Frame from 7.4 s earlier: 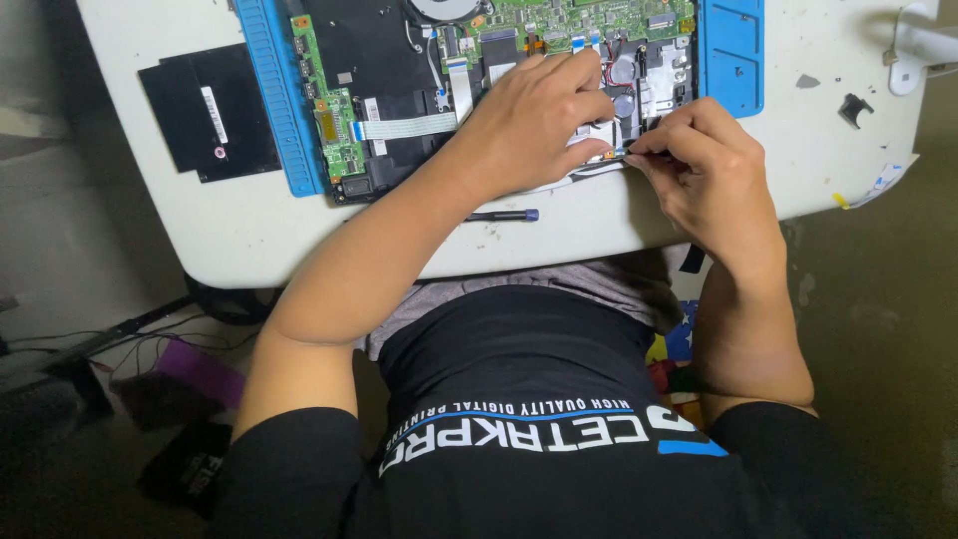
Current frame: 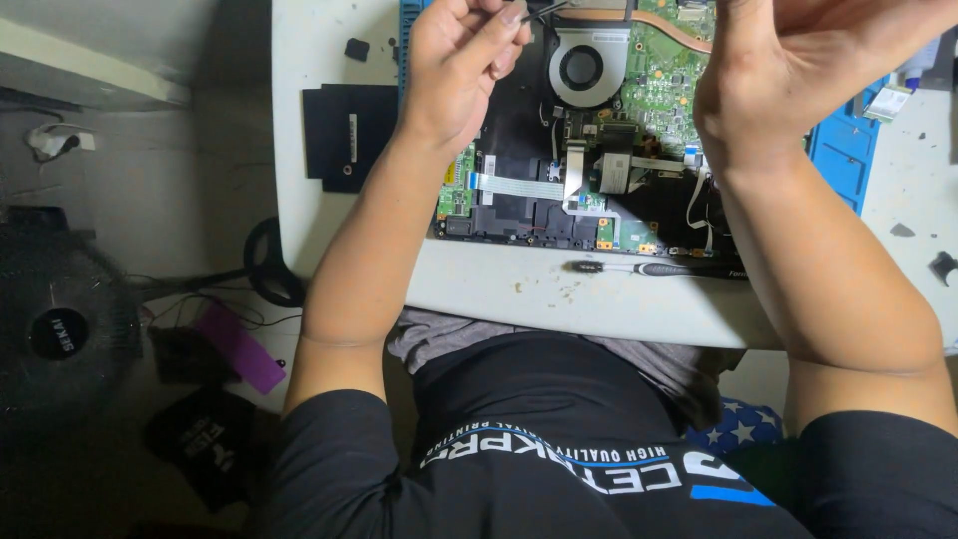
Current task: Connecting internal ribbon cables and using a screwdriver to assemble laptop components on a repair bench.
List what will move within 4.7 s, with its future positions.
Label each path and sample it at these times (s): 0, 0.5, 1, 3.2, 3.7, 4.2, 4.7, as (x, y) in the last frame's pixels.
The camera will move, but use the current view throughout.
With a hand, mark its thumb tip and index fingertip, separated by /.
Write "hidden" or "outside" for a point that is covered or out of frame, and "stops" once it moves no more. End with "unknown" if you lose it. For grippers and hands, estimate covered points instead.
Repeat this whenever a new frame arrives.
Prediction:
black precision screwdriver with blue cap: hidden hidden hidden (866, 279) (839, 267) (849, 291) (593, 302)
left hand: (514, 17)/(505, 17) (516, 23)/(521, 8) (487, 12)/(515, 25) unknown

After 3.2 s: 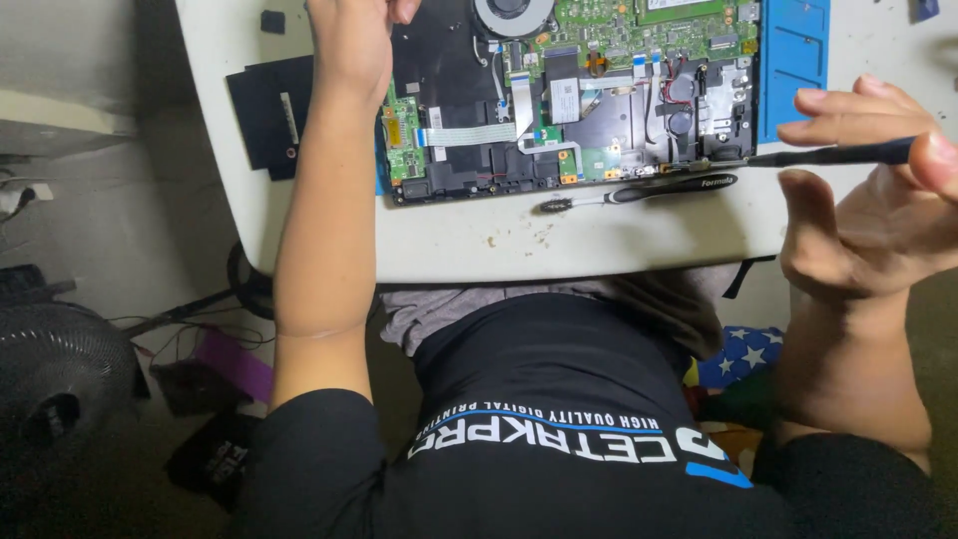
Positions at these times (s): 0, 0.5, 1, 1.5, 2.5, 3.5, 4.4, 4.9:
black precision screwdriver with blue cap: (820, 156) (800, 158) (804, 172) (554, 245) (509, 225) stops
small wireless card with white label: outside outside outside outside outside outside outside (552, 46)
right hand: (798, 162)/(920, 146) (825, 170)/(806, 165) (808, 167)/(916, 188) (592, 272)/(630, 270) (709, 475)/(701, 465) outside/(826, 19) (822, 20)/outside (558, 51)/(576, 41)

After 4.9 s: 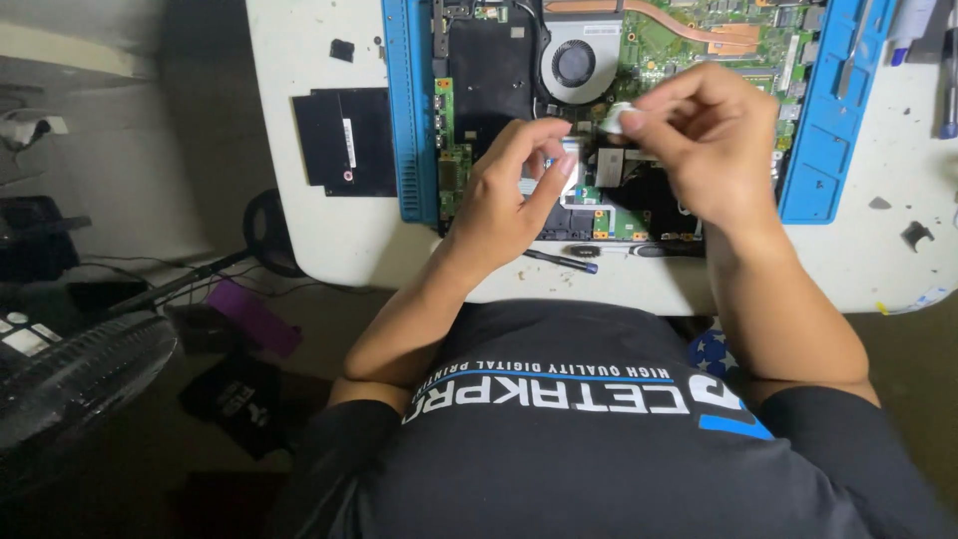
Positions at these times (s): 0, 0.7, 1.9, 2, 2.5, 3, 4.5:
small wireless card with white label: (618, 118) (545, 127) (550, 125) stops
left hand: (566, 162)/(567, 133) (533, 127)/(537, 130) (537, 122)/(546, 135) (535, 119)/(546, 135) (533, 120)/(544, 131) (534, 119)/(545, 132) (527, 125)/(518, 164)
right hand: (620, 113)/(640, 110) (673, 70)/(671, 74) (652, 87)/(655, 91) (653, 87)/(655, 91) (651, 89)/(654, 92) (651, 88)/(654, 91) (572, 260)/(579, 259)

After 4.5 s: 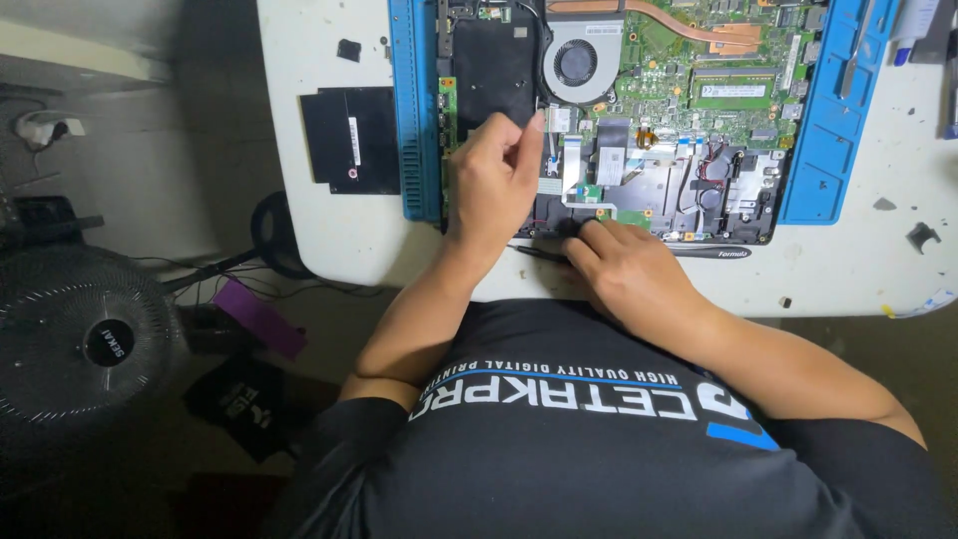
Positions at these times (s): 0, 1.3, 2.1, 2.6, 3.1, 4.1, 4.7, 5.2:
black precision screwdriver with blue cap: (542, 255) (564, 237) (793, 11) (787, 37) (788, 38) (743, 91) stops
left hand: (533, 120)/(523, 159) (492, 110)/(527, 112) (501, 99)/(509, 77) (520, 90)/(520, 71) (458, 67)/(467, 53) (545, 92)/(550, 106) (546, 88)/(557, 98) (510, 70)/(529, 88)
right hand: (576, 257)/(583, 256) (612, 254)/(617, 230) outside (841, 16)/outside (844, 16)/outside (767, 93)/(927, 84) (762, 98)/(925, 100) (766, 97)/(925, 107)

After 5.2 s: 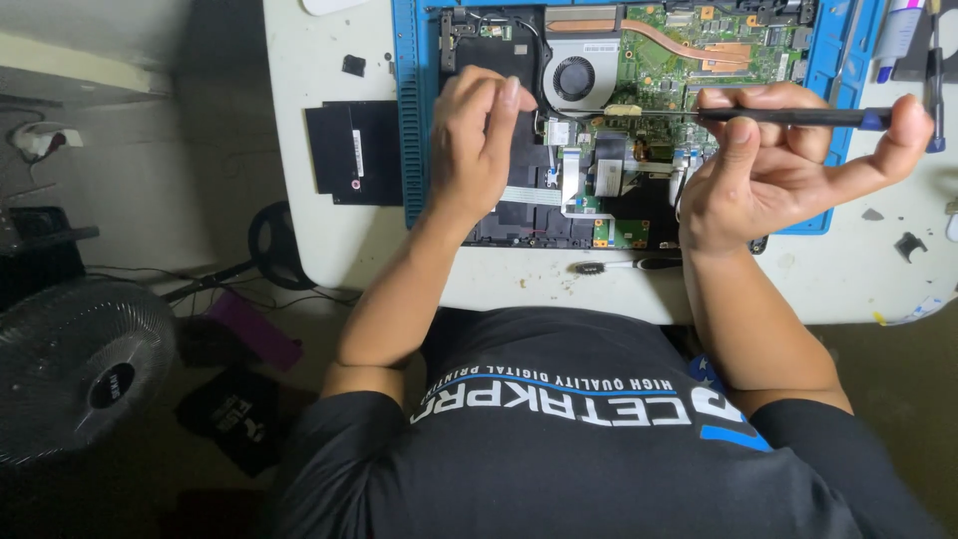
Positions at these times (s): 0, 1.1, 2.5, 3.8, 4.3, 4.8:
black precision screwdriver with blue cap: (737, 114) (739, 105) (719, 95) (682, 89) (637, 97) (615, 105)
left hand: (514, 89)/(531, 105) (489, 142)/(525, 132) (515, 193)/(542, 131) (516, 211)/(538, 130) (519, 217)/(537, 134) (518, 219)/(536, 135)
right hand: (758, 116)/(907, 126) (766, 105)/(917, 110) (736, 93)/(884, 77) (682, 95)/(792, 59) (629, 105)/(708, 76) (619, 111)/(673, 86)

